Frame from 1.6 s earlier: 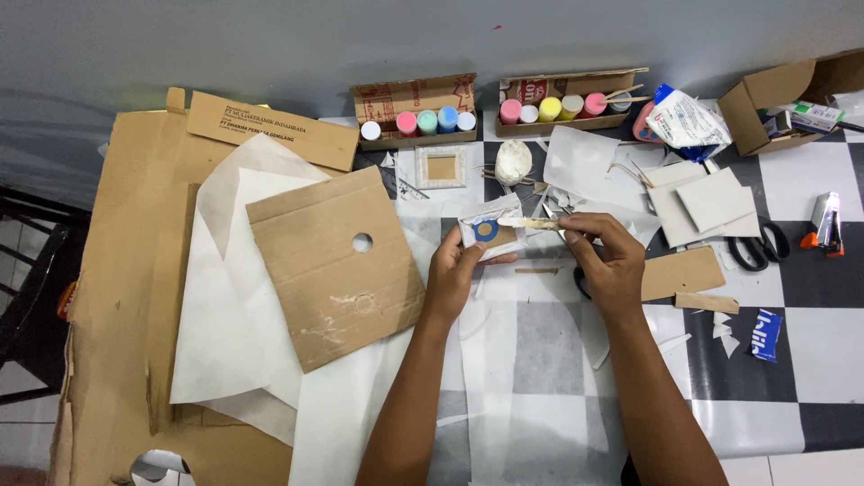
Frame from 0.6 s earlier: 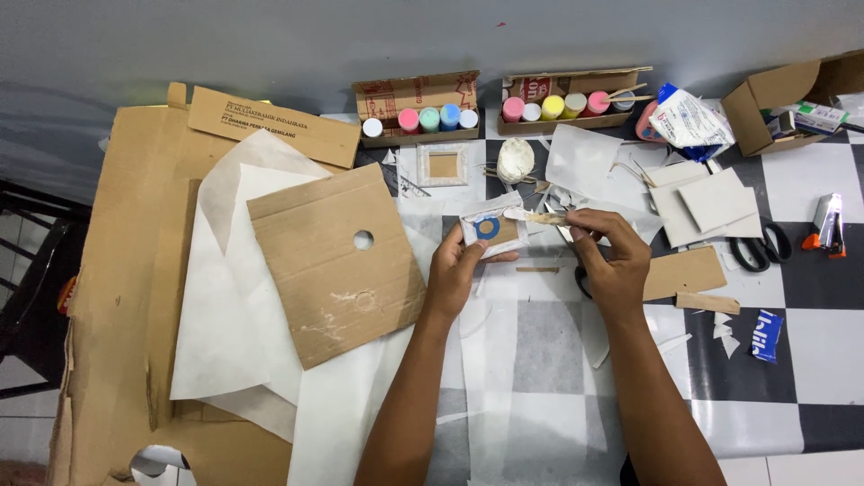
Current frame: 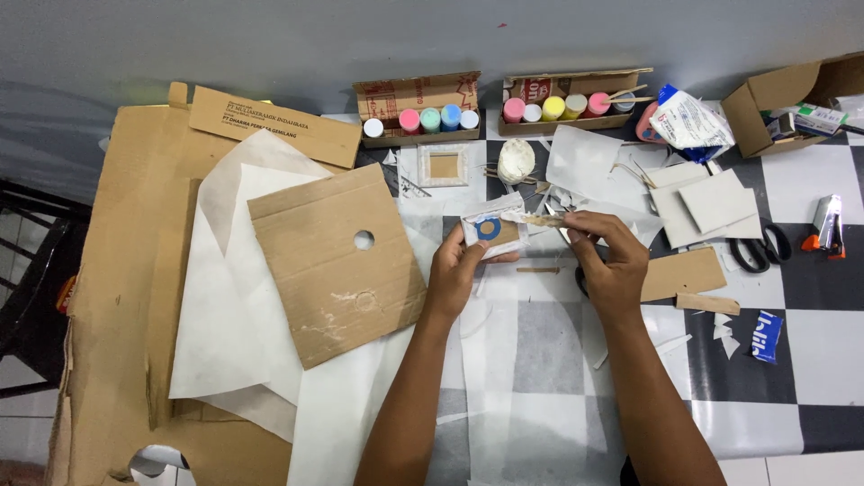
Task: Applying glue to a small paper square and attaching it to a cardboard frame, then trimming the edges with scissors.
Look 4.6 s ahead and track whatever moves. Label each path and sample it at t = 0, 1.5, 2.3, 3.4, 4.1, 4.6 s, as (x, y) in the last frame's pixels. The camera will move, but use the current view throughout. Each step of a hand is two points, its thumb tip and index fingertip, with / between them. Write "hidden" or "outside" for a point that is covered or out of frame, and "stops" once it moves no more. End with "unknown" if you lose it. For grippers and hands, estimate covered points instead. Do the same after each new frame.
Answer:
small paper-wrapped cardboard rectangle with blue ring: (495, 227) (499, 228) (503, 240) (515, 268) (507, 271) (502, 262)
flat wooden glue spreader stick: (536, 219) (526, 224) (548, 191) (539, 167) stops
left hand: (492, 244)/(494, 216) (498, 245)/(499, 216) (495, 251)/(499, 230) (501, 274)/(507, 258) (498, 268)/(504, 266) (496, 244)/(497, 256)
right hand: (569, 225)/(566, 218) (557, 231)/(554, 221) (587, 205)/(582, 194) (526, 242)/(519, 241) (514, 261)/(516, 251) (516, 255)/(508, 242)

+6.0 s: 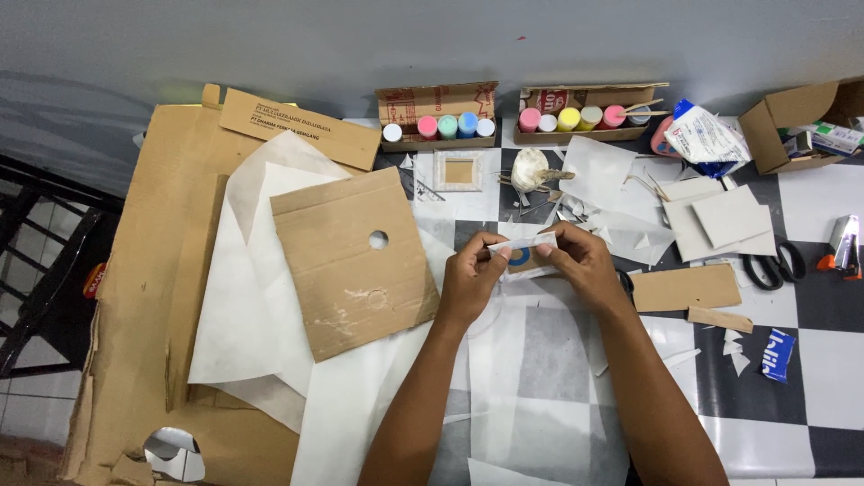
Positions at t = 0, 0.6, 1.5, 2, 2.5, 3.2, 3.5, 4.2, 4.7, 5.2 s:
small paper-wrapped cardboard rectangle with blue ring: (525, 257) (529, 256) (533, 256) (531, 257) (532, 257) (533, 253) (530, 246) (537, 243) (538, 237) (534, 235)
left hand: (506, 251)/(509, 247) (509, 253)/(512, 249) (514, 250)/(518, 248) (503, 245)/(514, 250) (505, 239)/(522, 243) (501, 240)/(517, 243) (501, 236)/(518, 237) (505, 248)/(515, 244) (504, 242)/(514, 220) (518, 249)/(513, 224)
right hand: (540, 245)/(537, 248) (545, 240)/(539, 246) (551, 233)/(535, 239) (548, 236)/(542, 238) (550, 236)/(544, 242) (563, 225)/(542, 240) (536, 245)/(539, 243) (543, 232)/(538, 243) (539, 233)/(538, 233) (538, 243)/(539, 231)

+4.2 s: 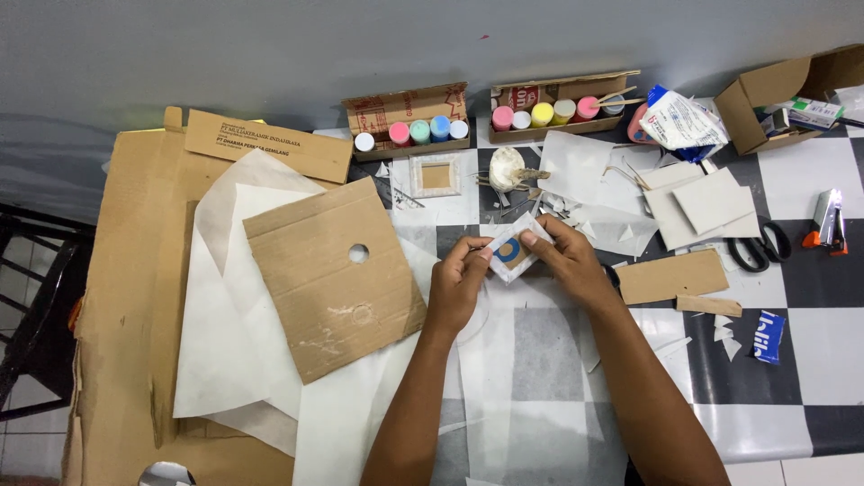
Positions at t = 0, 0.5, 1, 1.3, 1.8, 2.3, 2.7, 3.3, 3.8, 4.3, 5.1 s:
small paper-wrapped cardboard rectangle with blue ring: (516, 247) (515, 241) (512, 239) (509, 246) (508, 240) (501, 240) (498, 241) stops
left hand: (484, 254)/(494, 249) (481, 250)/(491, 225) (496, 255)/(490, 230) (492, 257)/(503, 259) (496, 250)/(485, 228) (493, 250)/(482, 233) stops
right hand: (520, 236)/(517, 247) (516, 238)/(515, 237) (517, 247)/(518, 234) (517, 254)/(515, 247) (522, 241)/(517, 225) (520, 241)/(516, 225) (517, 241)/(513, 225) (520, 240)/(514, 222) (517, 239)/(511, 227) stops

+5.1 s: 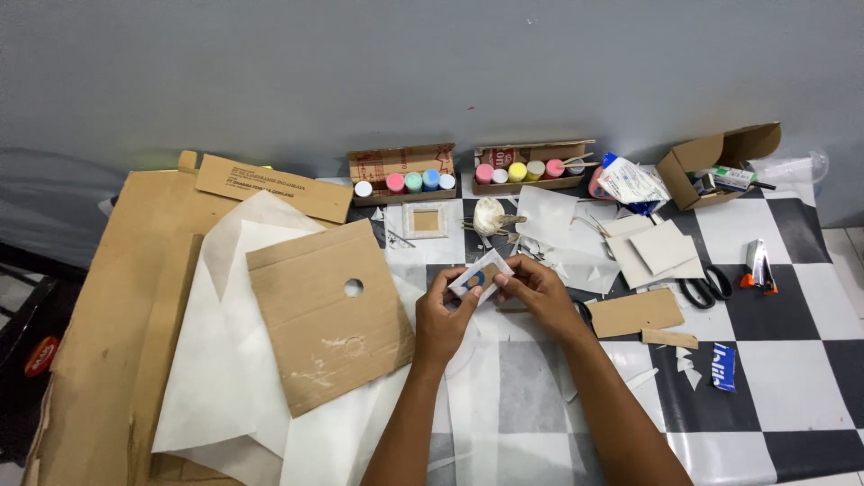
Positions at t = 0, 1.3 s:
right hand: (497, 278)/(492, 271) (497, 284)/(495, 291)

